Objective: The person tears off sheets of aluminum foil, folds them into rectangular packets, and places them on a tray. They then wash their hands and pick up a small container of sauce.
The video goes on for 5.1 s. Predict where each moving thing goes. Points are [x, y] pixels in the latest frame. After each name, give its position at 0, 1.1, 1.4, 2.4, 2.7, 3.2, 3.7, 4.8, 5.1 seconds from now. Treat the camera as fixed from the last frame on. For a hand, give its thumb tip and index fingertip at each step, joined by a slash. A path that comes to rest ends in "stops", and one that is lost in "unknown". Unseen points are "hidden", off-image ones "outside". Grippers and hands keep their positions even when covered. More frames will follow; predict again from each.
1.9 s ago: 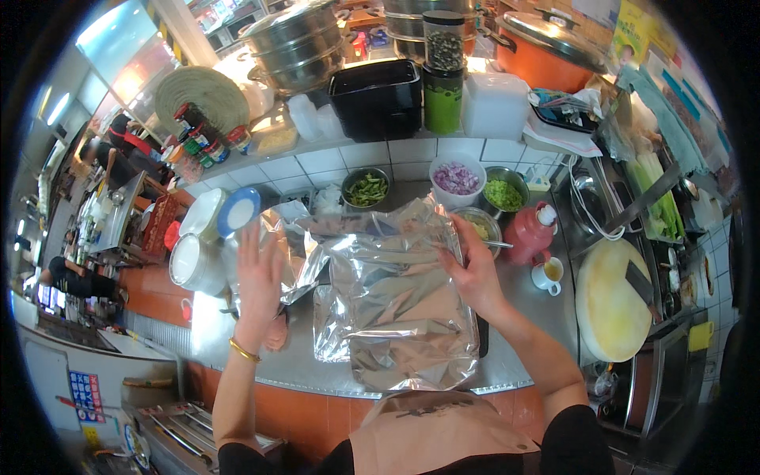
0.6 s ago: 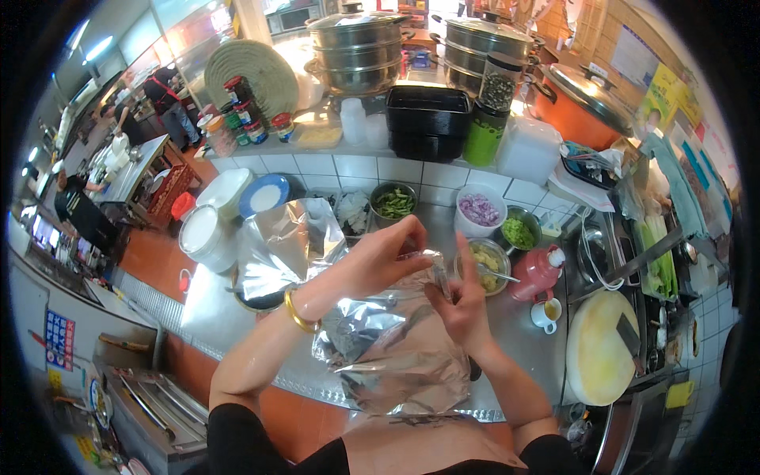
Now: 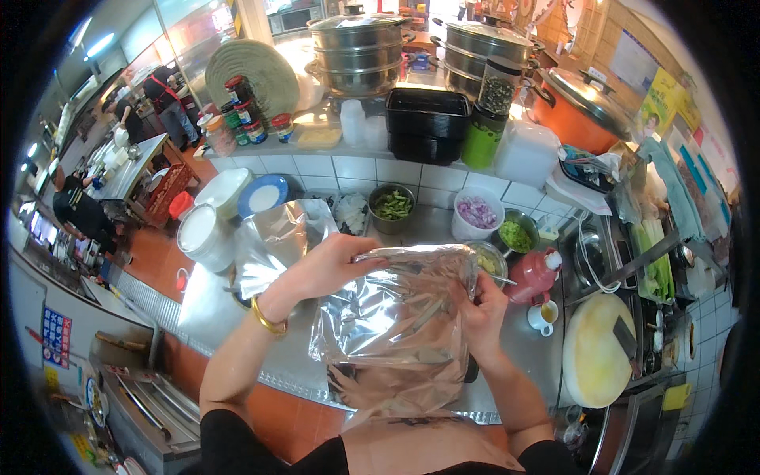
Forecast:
aluminum foil sheet: [398, 327] [396, 298] [381, 308] [395, 352] [402, 353] [405, 340] [405, 338] [389, 362] [407, 353]
left hand: [385, 265]/[376, 262] [361, 336]/[382, 306] [322, 338]/[342, 318] [429, 313]/[428, 298] [413, 311]/[412, 294] [344, 296]/[347, 304] [336, 295]/[341, 296] [406, 324]/[378, 321] [413, 278]/[409, 248]
right hand: [453, 283]/[455, 279] [460, 289]/[463, 260] [439, 300]/[444, 269] [437, 328]/[443, 295] [446, 322]/[444, 310] [477, 314]/[473, 305] [475, 316]/[472, 305] [444, 336]/[447, 295] [439, 331]/[437, 296]

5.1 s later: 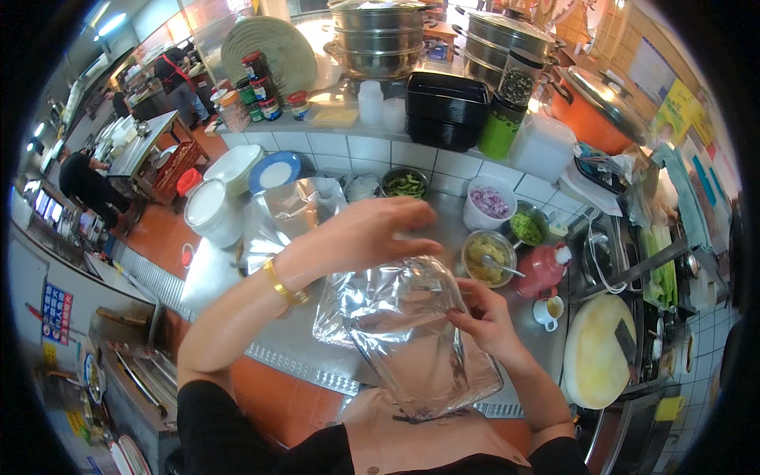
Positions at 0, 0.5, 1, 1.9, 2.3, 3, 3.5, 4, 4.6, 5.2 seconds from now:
aluminum foil sheet: [416, 336] [437, 328] [444, 338] [450, 359] [445, 364] [450, 362] [450, 363] [451, 361] [393, 332] [354, 312]
left hand: [429, 258]/[426, 228] [398, 247]/[398, 237] [400, 297]/[398, 296] [465, 313]/[485, 299] [462, 320]/[477, 309] [424, 310]/[436, 303] [426, 316]/[438, 313] [425, 314]/[443, 331] [352, 364]/[356, 363] [323, 334]/[322, 323]
right hand: [449, 315]/[449, 280] [472, 340]/[458, 282] [475, 346]/[470, 294] [482, 350]/[479, 309] [476, 347]/[483, 307] [480, 316]/[474, 311] [482, 313]/[479, 312] [481, 310]/[476, 313] [423, 283]/[420, 286] [377, 270]/[377, 274]

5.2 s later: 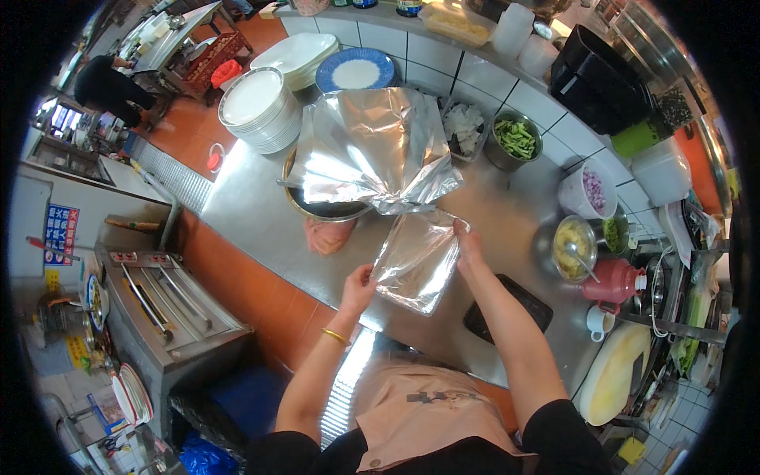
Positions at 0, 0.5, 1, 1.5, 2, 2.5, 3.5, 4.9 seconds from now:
aluminum foil sheet: [374, 151] [374, 151] [374, 151] [374, 151] [374, 151] [486, 239] [494, 319] [493, 327]
left hand: [376, 280]/[376, 265] [375, 282]/[372, 267] [375, 274]/[374, 263] [412, 248]/[398, 220] [332, 189]/[339, 173] [471, 310]/[489, 304] [502, 299]/[519, 283] [497, 284]/[502, 276]
right hand: [456, 220]/[453, 222] [457, 228]/[464, 236] [458, 235]/[461, 246] [437, 243]/[451, 214] [459, 251]/[473, 222] [550, 303]/[552, 294] [526, 318]/[535, 301] [531, 313]/[537, 302]

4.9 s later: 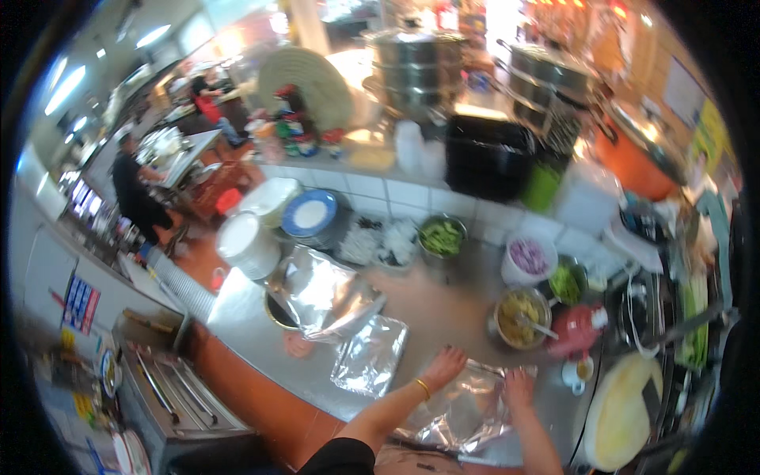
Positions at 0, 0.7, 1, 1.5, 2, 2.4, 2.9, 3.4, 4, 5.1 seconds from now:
aluminum foil sheet: [465, 407] [461, 414] [441, 421] [426, 393] [451, 339] [444, 349] [433, 381] [428, 389] [403, 409] [421, 380]
left hand: [457, 367]/[461, 360] [462, 377]/[461, 370] [470, 383]/[470, 377] [482, 346]/[498, 334] [375, 337]/[409, 328] [375, 291]/[378, 258] [437, 304]/[433, 295] [435, 340]/[444, 317] [444, 377]/[456, 369] [406, 331]/[408, 316]
right hand: [504, 386]/[508, 375] [515, 393]/[516, 389] [501, 403]/[506, 392] [481, 343]/[487, 337] [505, 315]/[533, 272] [477, 328]/[494, 297] [457, 361]/[464, 318] [454, 368]/[456, 340] [453, 388]/[477, 344] [495, 350]/[505, 340]

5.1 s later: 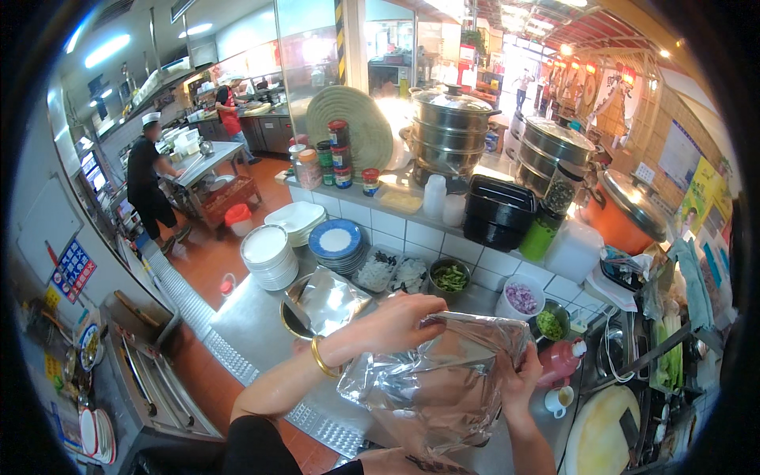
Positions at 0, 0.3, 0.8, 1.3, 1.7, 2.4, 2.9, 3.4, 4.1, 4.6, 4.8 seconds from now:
aluminum foil sheet: [437, 380] [441, 374] [432, 360] [447, 341] [455, 349] [435, 401] [425, 409] [424, 417] [435, 426] [421, 422] [426, 416]
left hand: [441, 326]/[442, 316] [451, 330]/[452, 325] [479, 335]/[482, 327] [446, 379]/[470, 351] [374, 342]/[393, 322] [467, 381]/[473, 375] [454, 387]/[464, 377] [452, 392]/[461, 385] [413, 401]/[413, 398] [433, 390]/[424, 390] [459, 380]/[455, 371]
right hand: [500, 352]/[507, 345] [502, 356]/[512, 340] [483, 341]/[493, 328] [503, 347]/[515, 317] [512, 356]/[529, 326] [479, 381]/[493, 357] [467, 387]/[475, 375] [464, 401]/[478, 407] [501, 396]/[498, 400] [469, 399]/[479, 374] [448, 389]/[454, 373]

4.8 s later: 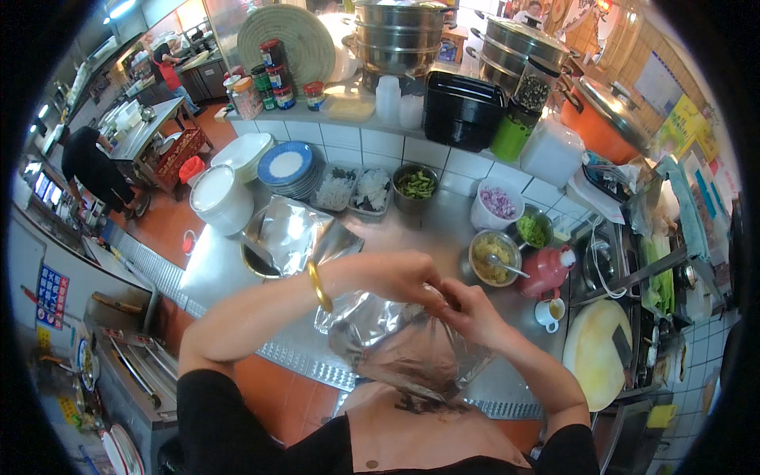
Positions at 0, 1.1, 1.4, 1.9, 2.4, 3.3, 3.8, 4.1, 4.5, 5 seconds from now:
aluminum foil sheet: [410, 348] [417, 342] [430, 346] [433, 345] [434, 358] [468, 323] [464, 333] [460, 346] [457, 345] [451, 341]
left hand: [440, 302]/[434, 291] [407, 269]/[396, 279] [429, 280]/[426, 264] [430, 282]/[432, 277] [460, 307]/[460, 321] [420, 294]/[422, 271] [413, 305]/[420, 298] [415, 291]/[419, 276] [409, 304]/[418, 296] [416, 308]/[414, 313]
right hand: [430, 313]/[434, 292] [430, 322]/[432, 303] [437, 320]/[434, 293] [446, 320]/[442, 306] [456, 330]/[464, 297] [513, 289]/[509, 280] [508, 306]/[503, 295] [501, 307]/[492, 296] [497, 306]/[490, 300] [487, 300]/[482, 302]

